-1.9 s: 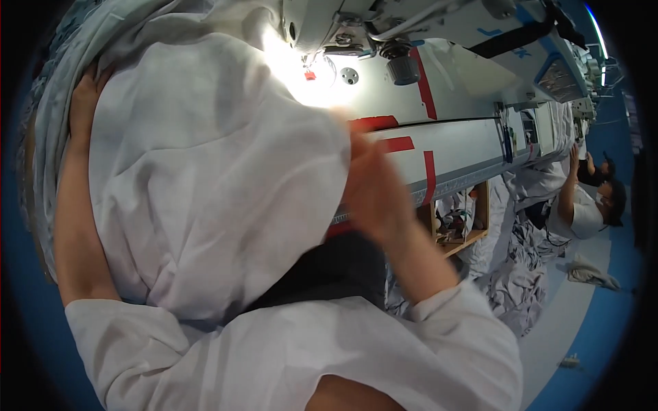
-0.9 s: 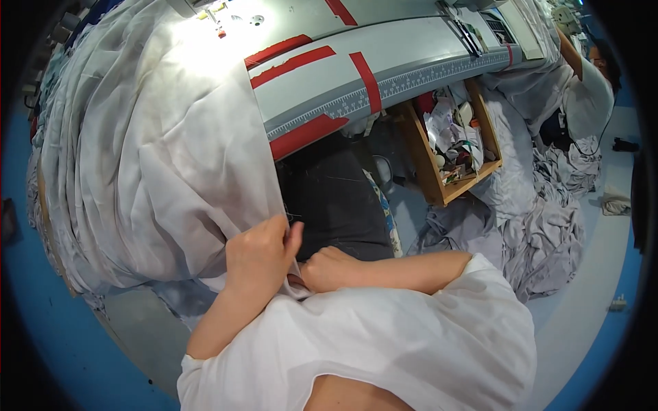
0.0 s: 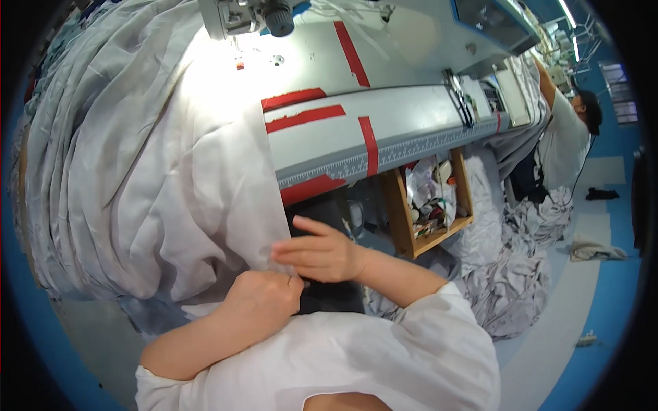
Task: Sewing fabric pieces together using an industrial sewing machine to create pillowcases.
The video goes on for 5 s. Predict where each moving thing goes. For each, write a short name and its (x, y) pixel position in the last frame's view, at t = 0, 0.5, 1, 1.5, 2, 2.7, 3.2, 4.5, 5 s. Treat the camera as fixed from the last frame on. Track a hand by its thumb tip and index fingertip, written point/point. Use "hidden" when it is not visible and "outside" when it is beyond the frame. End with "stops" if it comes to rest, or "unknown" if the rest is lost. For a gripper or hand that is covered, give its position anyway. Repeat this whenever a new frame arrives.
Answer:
large white fabric: (159, 170) (173, 120) (173, 94) (172, 95) (138, 117) (158, 158) (167, 186) (173, 113) (167, 105)
left hand: (290, 299)/(283, 299) (199, 47)/(184, 40) (191, 13)/(177, 16) outside (100, 239)/(85, 219) (160, 193)/(154, 138) (288, 270)/(270, 272) (129, 69)/(119, 71) (133, 34)/(123, 32)
right hand: (296, 264)/(298, 264) (296, 229)/(306, 229) (285, 187)/(290, 179) (268, 146)/(266, 133) (271, 139)/(264, 132) (246, 316)/(238, 297) (268, 306)/(290, 302) (277, 233)/(268, 231) (260, 170)/(248, 168)

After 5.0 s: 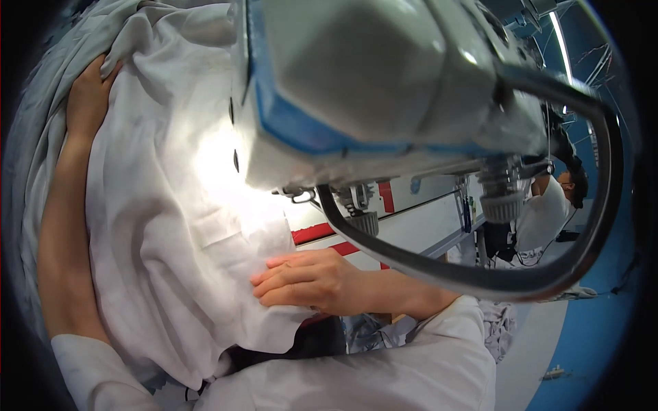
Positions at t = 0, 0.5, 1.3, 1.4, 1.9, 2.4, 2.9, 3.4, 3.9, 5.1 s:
large white fabric: (159, 195) (139, 183) (101, 197) (108, 187) (118, 227) (119, 210) (107, 244) (177, 269) (149, 238) (130, 232)
white ribbon strip: hidden hidden hidden hidden hidden hidden (330, 120) (272, 270) (269, 285) (321, 217)
left hand: (119, 63)/(107, 54) (115, 34)/(104, 27) (240, 259)/(247, 223) (244, 248)/(255, 214) (229, 248)/(251, 212) (225, 234)/(242, 205) (220, 252)/(251, 224) (300, 352)/(293, 323) (251, 276)/(265, 266) (238, 240)/(265, 223)
right hand: (280, 300)/(268, 298) (263, 257)/(243, 253) (270, 263)/(248, 259) (271, 255)/(262, 247) (394, 138)/(406, 138) (369, 113)/(377, 101) (323, 167)/(320, 162) (291, 205)/(276, 197) (287, 256)/(278, 251) (320, 252)/(328, 215)

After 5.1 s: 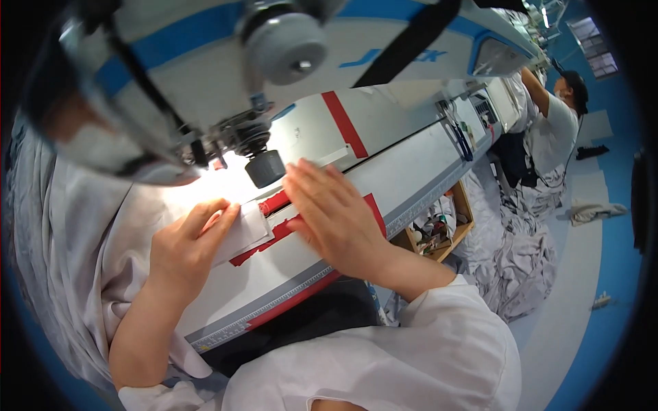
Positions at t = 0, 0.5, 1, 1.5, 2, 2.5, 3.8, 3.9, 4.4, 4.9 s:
large white fabric: (103, 241) (97, 223) (82, 205) (72, 185) (77, 178) (74, 198) (143, 262) (149, 339) (177, 323) (190, 345)
white ribbon strip: (283, 183) (284, 183) hidden hidden hidden hidden (239, 198) stops
left hand: (217, 229)/(233, 205) (217, 228)/(231, 204) (210, 220)/(227, 194) (195, 195)/(204, 186) (198, 184)/(204, 181) (183, 184)/(186, 177) (66, 314)/(47, 290) (172, 271)/(167, 236) (171, 316)/(155, 283) (314, 337)/(296, 345)
right hand: (299, 218)/(291, 178) (292, 222)/(277, 189) (275, 208)/(256, 199) (266, 162)/(248, 142) (209, 88)/(200, 75) (279, 150)/(270, 132) (292, 351)/(270, 310) (268, 333)/(256, 296) (268, 378)/(256, 367) (322, 367)/(324, 363)

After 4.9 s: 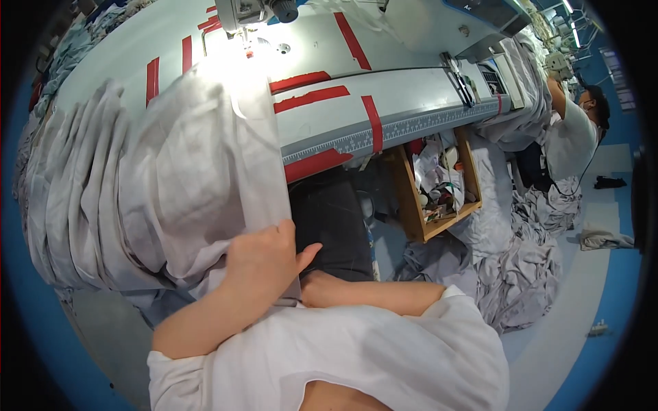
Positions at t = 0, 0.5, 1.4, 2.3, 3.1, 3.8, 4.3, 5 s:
large white fabric: (175, 190) (188, 191) (218, 118) (198, 113) (191, 153) (198, 166) (191, 146) (198, 107)
left hand: (299, 240)/(278, 241) (286, 169)/(279, 155) (215, 30)/(209, 26) (190, 12)/(182, 6) (138, 51)/(129, 53) (239, 174)/(226, 172) (293, 215)/(289, 216) (209, 20)/(197, 17)
right hand: (302, 301)/(305, 298) (300, 240)/(284, 238) (289, 197)/(281, 194) (268, 113)/(251, 104) (212, 225)/(233, 218) (308, 300)/(306, 292) (309, 233)/(296, 228) (293, 214)/(284, 212)

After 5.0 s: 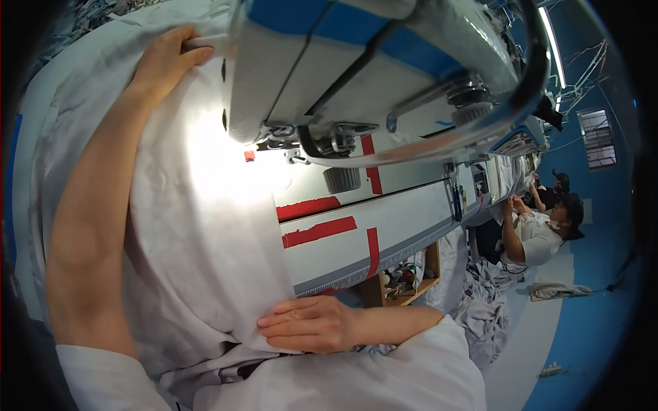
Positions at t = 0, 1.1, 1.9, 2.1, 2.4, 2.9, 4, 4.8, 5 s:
large white fabric: (180, 206) (149, 196) (143, 235) (241, 262) (164, 270) (161, 261) (176, 187) (170, 186) (163, 183)
left hand: (207, 59)/(194, 48) (115, 66)/(106, 67) (96, 61)/(89, 58) (133, 115)/(118, 81) (64, 221)/(54, 177) (280, 349)/(268, 352) (155, 222)/(117, 150) (103, 89)/(92, 85) (103, 70)/(90, 67)
right hand: (286, 337)/(277, 336) (270, 263)/(260, 259) (195, 363)/(196, 330) (199, 317)/(173, 316) (257, 379)/(245, 367) (283, 382)/(295, 367) (295, 330)/(283, 329) (283, 318)/(275, 316) (280, 307)/(265, 307)

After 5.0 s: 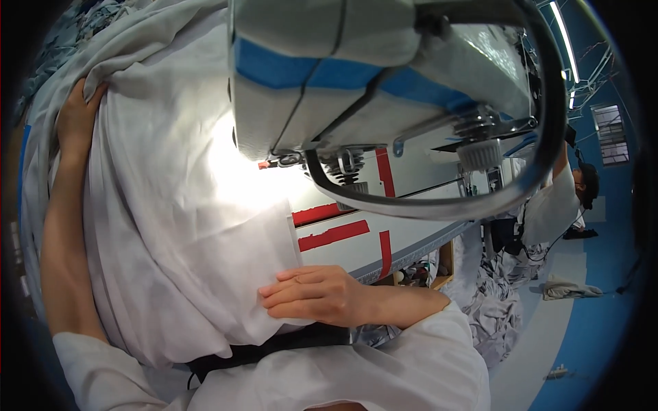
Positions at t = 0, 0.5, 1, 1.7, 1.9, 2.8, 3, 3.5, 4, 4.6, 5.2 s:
large white fabric: (170, 195) (175, 242) (169, 281) (166, 265) (178, 242) (168, 192) (161, 220) (178, 278) (180, 289) (170, 267) (177, 220)
left hand: (101, 85)/(88, 82) (197, 315)/(161, 249) (297, 354)/(279, 357) (268, 347)/(269, 334) (156, 216)/(128, 197) (137, 66)/(121, 64) (126, 75)/(110, 60) (147, 296)/(127, 252) (252, 350)/(250, 349) (305, 361)/(290, 363) (123, 166)/(98, 147)
right hand: (289, 311)/(275, 311) (279, 351)/(262, 331) (277, 377)/(288, 374) (303, 350)/(291, 350) (305, 353)/(294, 351) (297, 314)/(284, 311) (295, 291)/(279, 278) (276, 380)/(270, 373) (286, 364)/(275, 370) (307, 375)/(317, 364) (306, 346)/(297, 343)

